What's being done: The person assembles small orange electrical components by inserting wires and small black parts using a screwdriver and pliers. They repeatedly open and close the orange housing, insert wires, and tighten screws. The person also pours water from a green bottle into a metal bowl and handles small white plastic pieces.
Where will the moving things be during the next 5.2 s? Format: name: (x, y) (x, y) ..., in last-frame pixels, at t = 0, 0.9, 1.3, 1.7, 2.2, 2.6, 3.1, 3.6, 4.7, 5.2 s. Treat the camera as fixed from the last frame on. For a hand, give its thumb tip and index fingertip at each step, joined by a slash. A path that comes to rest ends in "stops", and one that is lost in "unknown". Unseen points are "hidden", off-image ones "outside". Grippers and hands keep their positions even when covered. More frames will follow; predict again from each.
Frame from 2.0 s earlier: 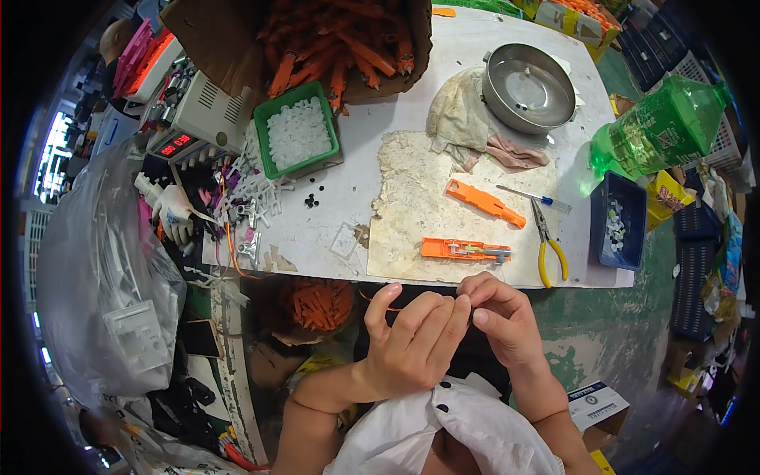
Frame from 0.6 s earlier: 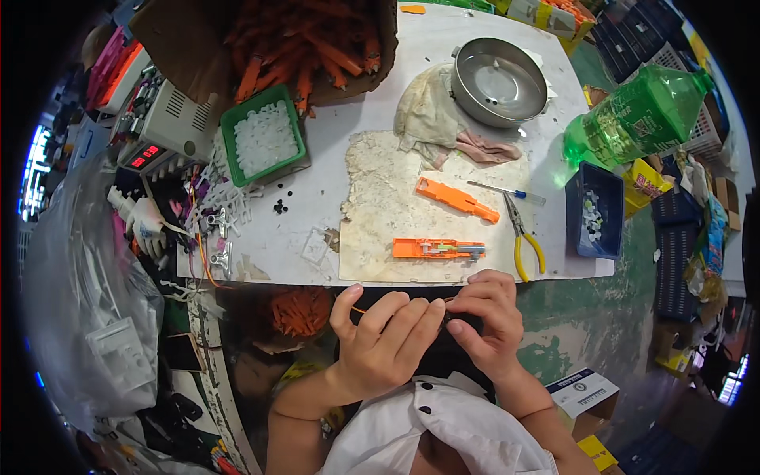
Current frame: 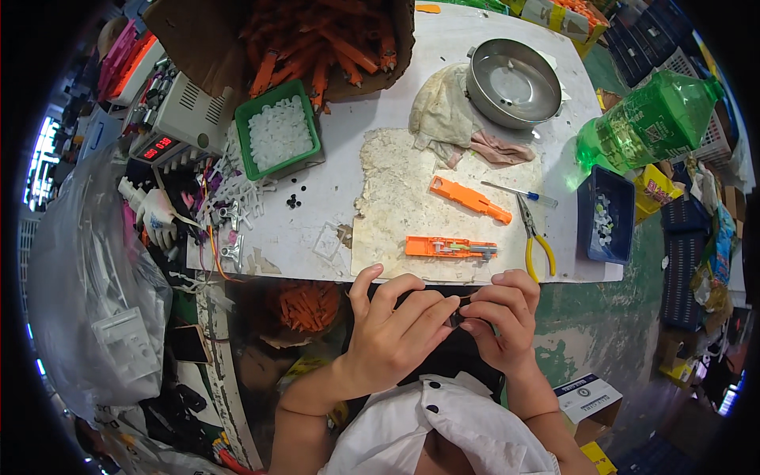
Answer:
small black and silver component: (455, 318) (455, 315) (457, 315) (456, 315) (454, 314) (454, 314) (441, 305) (383, 292) (228, 283) (204, 241)
orange wire with yellow plug: (465, 297) (468, 296) (468, 296) (466, 296) (465, 296) (466, 296) (439, 302) (412, 308) stops
left hand: (442, 328)/(451, 303) (449, 331)/(456, 299) (451, 331)/(457, 301) (453, 332)/(455, 302) (454, 334)/(457, 302) (449, 330)/(455, 300) (441, 320)/(443, 292) (397, 303)/(383, 277) (211, 295)/(225, 267) (192, 256)/(192, 236)
right hand: (457, 321)/(464, 309) (466, 317)/(475, 308) (465, 319)/(472, 309) (486, 302)/(486, 297) (490, 303)/(484, 305) (465, 320)/(472, 310) (453, 326)/(455, 304) (673, 321)/(636, 193) (656, 429)/(650, 320) outside/(201, 456)

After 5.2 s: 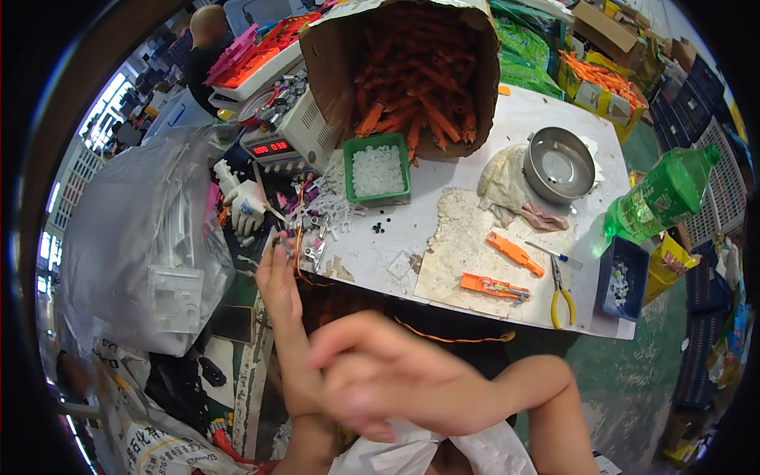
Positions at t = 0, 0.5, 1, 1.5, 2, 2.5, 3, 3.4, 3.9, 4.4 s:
small black and silver component: (290, 240) (278, 209) (265, 213) (245, 141) hidden hidden hidden hidden hidden hidden
orange housing half with mechanism: (494, 287) (494, 287) (494, 287) (494, 287) (494, 287) (494, 287) (482, 287) stops
left hand: (277, 248)/(280, 233) (291, 206)/(282, 196) (280, 207)/(268, 195) (257, 138)/(250, 129) (273, 107)/(264, 101) (412, 277)/(418, 250) (455, 295)/(455, 275) (458, 295)/(459, 276) (458, 299)/(462, 278) (459, 304)/(464, 282)
right hand: (356, 394)/(301, 356) (497, 465)/(488, 295) (551, 309)/(553, 290) (544, 299)/(545, 285) (552, 300)/(550, 294) (540, 313)/(544, 308) (495, 309)/(506, 285) (492, 303)/(500, 283) (498, 305)/(503, 284) (491, 305)/(493, 289)

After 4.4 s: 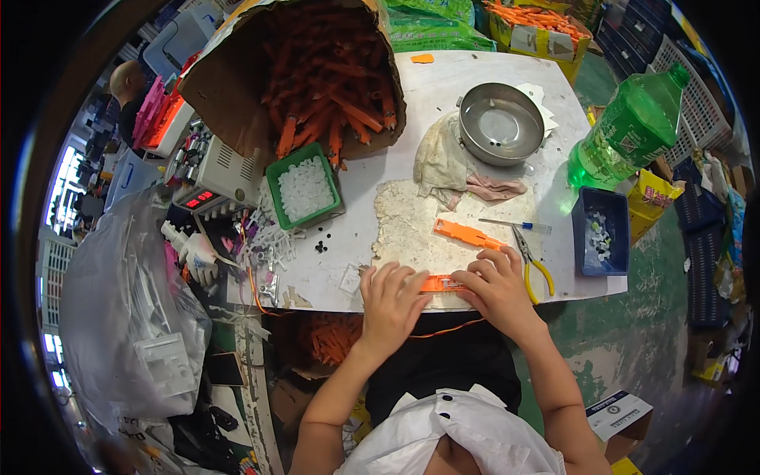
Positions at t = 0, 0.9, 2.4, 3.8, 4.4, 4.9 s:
orange housing half with mechanism: (444, 283) hidden (450, 283) (471, 281) (482, 283) (459, 285)
orange housing cover: (469, 235) (469, 235) (469, 235) (473, 239) (486, 274) (516, 259)
left hand: (428, 300)/(426, 278) (457, 331)/(452, 296) (456, 331)/(455, 300) (445, 238)/(449, 219) (458, 287)/(461, 254) (430, 299)/(428, 278)

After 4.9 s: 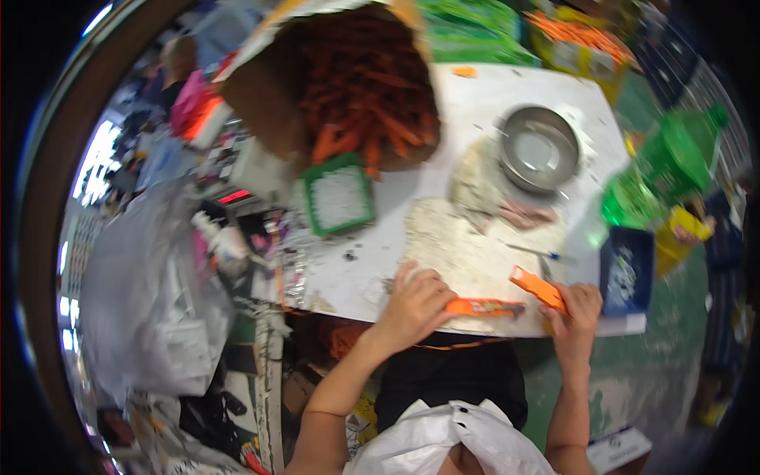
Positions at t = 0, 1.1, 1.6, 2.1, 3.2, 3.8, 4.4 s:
orange wire with yellow plug: (456, 347) (456, 347) (456, 347) (456, 347) (454, 339) (453, 361) (458, 362)
orange housing half with mechanism: (481, 308) (286, 230) stops
orange housing cover: (540, 289) (491, 271) (327, 249) (277, 218) stops
assembled orange plastic housing: hidden hidden hidden hidden (428, 280) (461, 305) (467, 289)
left hand: (451, 317)/(452, 297) (294, 261)/(270, 245) (307, 277)/(295, 256) (337, 143)/(324, 129) (424, 298)/(414, 281) (475, 326)/(465, 295) (482, 309)/(465, 280)
right hand: (543, 310)/(557, 289) (502, 296)/(507, 276) (396, 306)/(385, 279) (470, 337)/(471, 323) (525, 319)/(521, 313) (460, 351)/(487, 335) (470, 331)/(490, 326)

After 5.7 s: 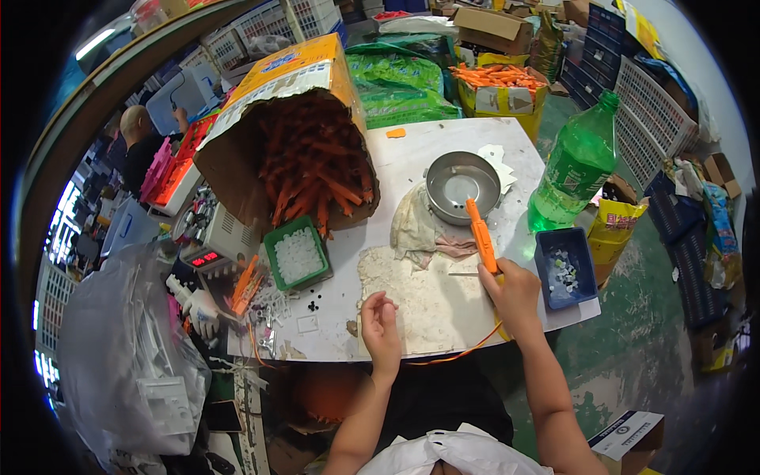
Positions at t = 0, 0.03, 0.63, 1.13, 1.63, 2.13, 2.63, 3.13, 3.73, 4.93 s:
orange wire with yellow plug: (461, 355) (463, 353) (466, 351) (469, 347) (466, 348) (464, 354) (434, 395) (433, 390) (422, 381) (422, 381)
assembled orange plastic housing: (482, 237) (484, 235) (480, 236) (479, 235) (476, 233) (485, 229) (411, 324) (412, 327) (394, 330) (410, 346)
screwdriver with clear and blue handle: (471, 274) (471, 274) (471, 274) (471, 274) (471, 274) (471, 274) (471, 274) (471, 274) (471, 274) (450, 323)
left hand: (393, 305)/(387, 293) (393, 305)/(388, 293) (401, 307)/(403, 302) (401, 307)/(405, 301) (402, 306)/(404, 300) (404, 308)/(407, 299) (427, 334)/(436, 307) (425, 336)/(427, 305) (390, 329)/(402, 312) (411, 352)/(425, 334)
right hand: (482, 273)/(494, 277) (485, 266)/(497, 271) (481, 265)/(495, 271) (480, 264)/(493, 270) (477, 262)/(490, 267) (481, 273)/(482, 281) (430, 372)/(450, 351) (429, 364)/(448, 350) (507, 306)/(502, 295) (466, 336)/(459, 331)

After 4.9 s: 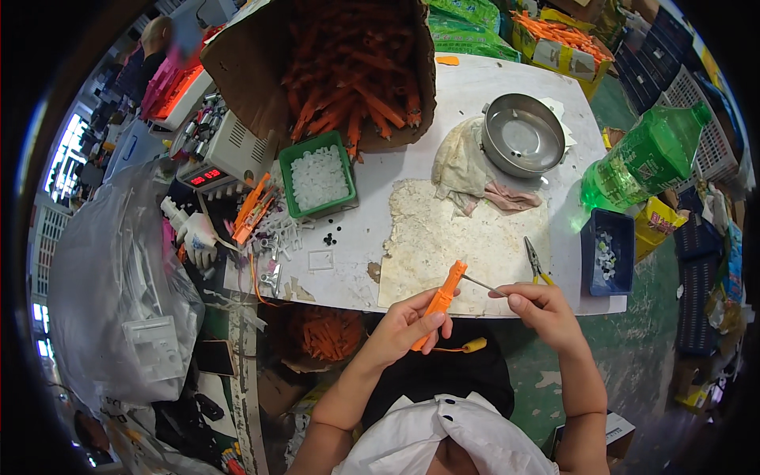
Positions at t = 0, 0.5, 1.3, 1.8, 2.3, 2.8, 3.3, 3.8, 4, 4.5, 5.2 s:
assembled orange plastic housing: (439, 305) (446, 297) (452, 299) (444, 283) (447, 288) (472, 319) (437, 286) (439, 289) (439, 289) (437, 284) (444, 283)
screwdriver with clear and blue handle: (498, 291) (510, 297) (509, 326) (504, 330) (500, 333) (519, 270) (515, 285) (517, 316) (515, 317) (512, 319) (505, 315)
left hand: (443, 313)/(456, 292) (452, 307)/(460, 285) (458, 312)/(463, 288) (444, 287)/(455, 265) (447, 295)/(455, 272) (468, 313)/(489, 306) (445, 304)/(436, 259) (442, 305)/(441, 275) (440, 305)/(443, 272) (437, 299)/(439, 268) (445, 300)/(444, 266)
right hand: (505, 306)/(495, 297) (511, 311)/(505, 297) (506, 331)/(498, 316) (497, 328)/(487, 319) (496, 339)/(490, 324) (494, 279)/(488, 279) (500, 285)/(505, 274) (520, 313)/(509, 296) (518, 316)/(505, 301) (505, 316)/(501, 300) (501, 317)/(495, 298)

